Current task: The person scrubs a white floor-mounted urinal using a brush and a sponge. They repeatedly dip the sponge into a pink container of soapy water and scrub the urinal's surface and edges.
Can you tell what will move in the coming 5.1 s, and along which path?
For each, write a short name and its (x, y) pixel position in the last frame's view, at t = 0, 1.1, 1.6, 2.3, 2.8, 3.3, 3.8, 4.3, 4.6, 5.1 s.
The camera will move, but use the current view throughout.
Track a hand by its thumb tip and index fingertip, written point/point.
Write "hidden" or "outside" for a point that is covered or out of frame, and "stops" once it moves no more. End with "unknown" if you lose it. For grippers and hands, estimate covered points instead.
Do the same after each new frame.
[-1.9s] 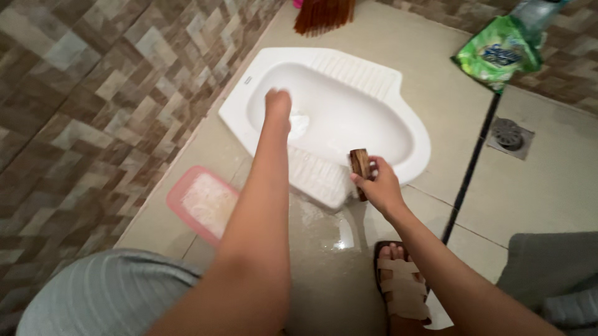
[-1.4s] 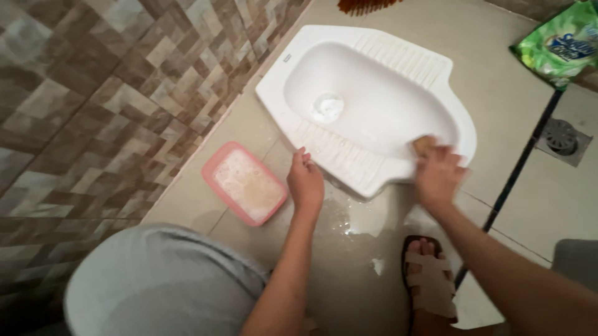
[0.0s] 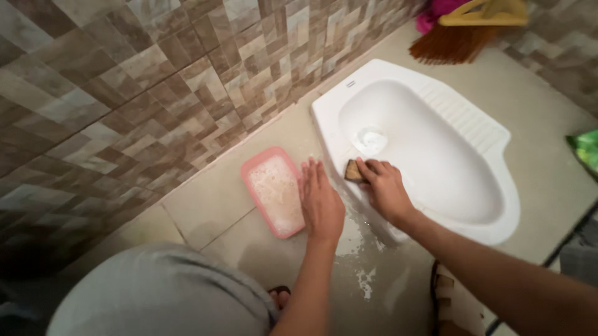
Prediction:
wooden scrub brush: (360, 172) (324, 103) (332, 120) (340, 87) (335, 98) (328, 108) (343, 93) (395, 57) (333, 107) (364, 80)
left hand: (328, 188)/(319, 162) (310, 153)/(291, 128) (304, 150)/(285, 126) (299, 152)/(283, 127) (298, 152)/(281, 129) (299, 150)/(280, 127) (303, 152)/(284, 129) (301, 150)/(281, 126) (303, 149)/(283, 125) (305, 147)/(286, 124)
right hand: (364, 182)/(357, 157) (333, 112)/(321, 99) (338, 129)/(325, 114) (344, 101)/(335, 84) (348, 109)/(336, 95) (338, 121)/(328, 106) (357, 103)/(350, 91) (392, 71)/(389, 62) (343, 119)/(336, 101) (370, 92)/(365, 77)

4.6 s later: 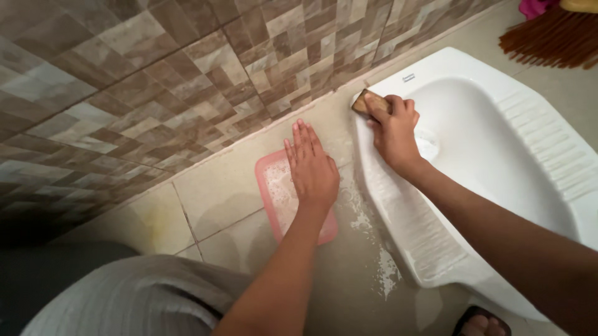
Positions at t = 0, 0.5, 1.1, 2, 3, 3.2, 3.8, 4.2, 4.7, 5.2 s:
wooden scrub brush: (371, 105) (417, 75) (473, 51) (360, 109) (446, 48) (451, 45) (387, 83) (403, 221) (410, 220) (429, 239)
left hand: (324, 156)/(305, 125) (326, 154)/(308, 123) (325, 152)/(309, 120) (328, 151)/(311, 120) (332, 152)/(313, 121) (329, 150)/(312, 120) (326, 153)/(311, 123) (326, 156)/(310, 128) (335, 176)/(321, 146) (336, 204)/(326, 173)
right hand: (380, 121)/(376, 99) (422, 92)/(419, 71) (471, 68)/(470, 47) (372, 124)/(364, 107) (448, 70)/(438, 50) (451, 66)/(443, 44) (389, 99)/(383, 75) (417, 236)/(392, 216) (408, 236)/(403, 214) (420, 250)/(425, 226)

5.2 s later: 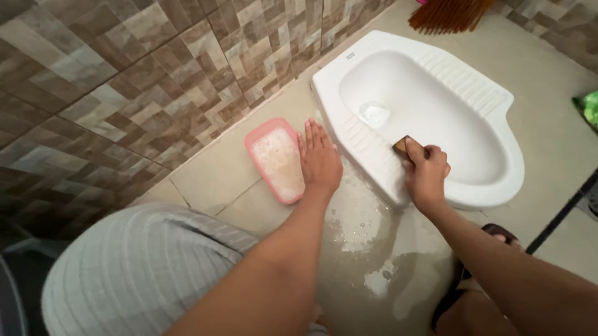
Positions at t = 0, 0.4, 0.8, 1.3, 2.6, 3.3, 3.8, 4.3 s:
wooden scrub brush: (410, 150) (422, 152) (427, 171) (434, 171) (423, 165) (412, 171) (424, 162) (415, 153)
left hand: (331, 145)/(317, 122) (337, 143)/(321, 121) (341, 146)/(327, 123) (349, 147)/(334, 125) (338, 153)/(323, 131) (332, 158)/(316, 134) stops
right hand: (406, 162)/(404, 140) (413, 162)/(421, 152) (426, 174)/(427, 174) (425, 185)/(422, 173) (412, 181)/(420, 165) (411, 181)/(414, 174) (418, 179)/(416, 158) (410, 169)/(410, 146)

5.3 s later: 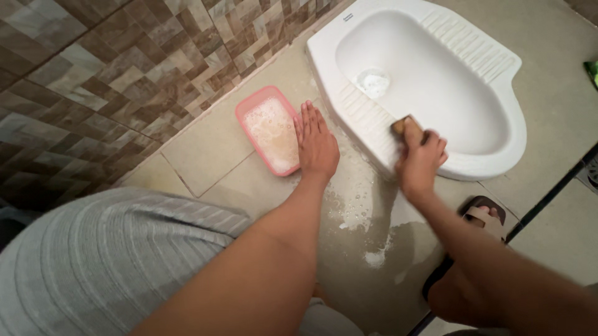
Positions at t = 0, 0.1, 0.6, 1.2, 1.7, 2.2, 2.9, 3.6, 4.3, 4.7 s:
wooden scrub brush: (408, 132) (384, 154) (385, 146) (391, 135) (403, 121) (406, 115) (379, 138) (404, 109) (371, 135) (381, 125)
left hand: (329, 133)/(314, 108) (328, 133)/(313, 108) (328, 134)/(314, 109) (329, 135)/(313, 110) (328, 134)/(313, 109) (322, 134)/(304, 108) (322, 130)/(301, 106) stops
right hand: (401, 145)/(402, 132) (391, 158)/(386, 154) (391, 154)/(385, 131) (395, 151)/(384, 127) (398, 135)/(399, 123) (402, 134)/(397, 113) (387, 151)/(378, 131) (402, 129)/(395, 105) (378, 148)/(368, 127) (387, 140)/(380, 116)

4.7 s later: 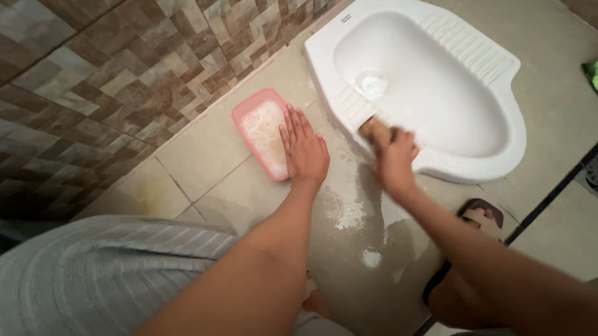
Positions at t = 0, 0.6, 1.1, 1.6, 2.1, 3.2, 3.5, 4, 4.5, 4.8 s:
wooden scrub brush: (377, 132) (371, 124) (373, 114) (378, 104) (374, 94) (345, 107) (361, 85) (357, 84) (347, 86) (415, 138)
right hand: (382, 147)/(375, 123) (378, 141)/(371, 115) (377, 134)/(368, 110) (383, 127)/(374, 98) (373, 114)/(368, 88) (353, 125)/(344, 99) (361, 108)/(353, 81) (357, 105)/(351, 78) (355, 105)/(346, 77) (411, 155)/(411, 130)

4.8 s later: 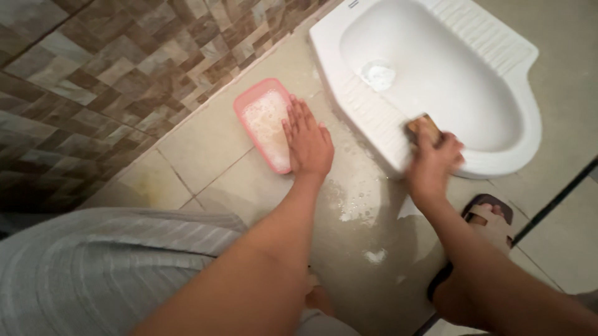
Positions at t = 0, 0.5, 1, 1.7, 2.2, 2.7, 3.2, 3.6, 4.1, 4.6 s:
wooden scrub brush: (425, 132) (429, 150) (261, 105) (378, 50) (536, 41) (541, 65) (536, 137) (465, 146) (459, 134) (479, 138)
left hand: (322, 126)/(299, 101) (324, 125)/(302, 101) (225, 134)/(207, 129) (274, 110)/(256, 98) (397, 88)/(383, 71) (425, 97)/(408, 80) (434, 106)/(418, 81) (431, 103)/(413, 80) (431, 109)/(416, 83) (435, 109)/(423, 81)
right hand: (420, 149)/(421, 122) (424, 164)/(432, 142) (278, 120)/(268, 94) (396, 42)/(371, 47) (535, 50)/(538, 31) (537, 88)/(545, 58) (523, 146)/(548, 124) (458, 160)/(476, 148) (455, 149)/(474, 131) (472, 159)/(485, 128)

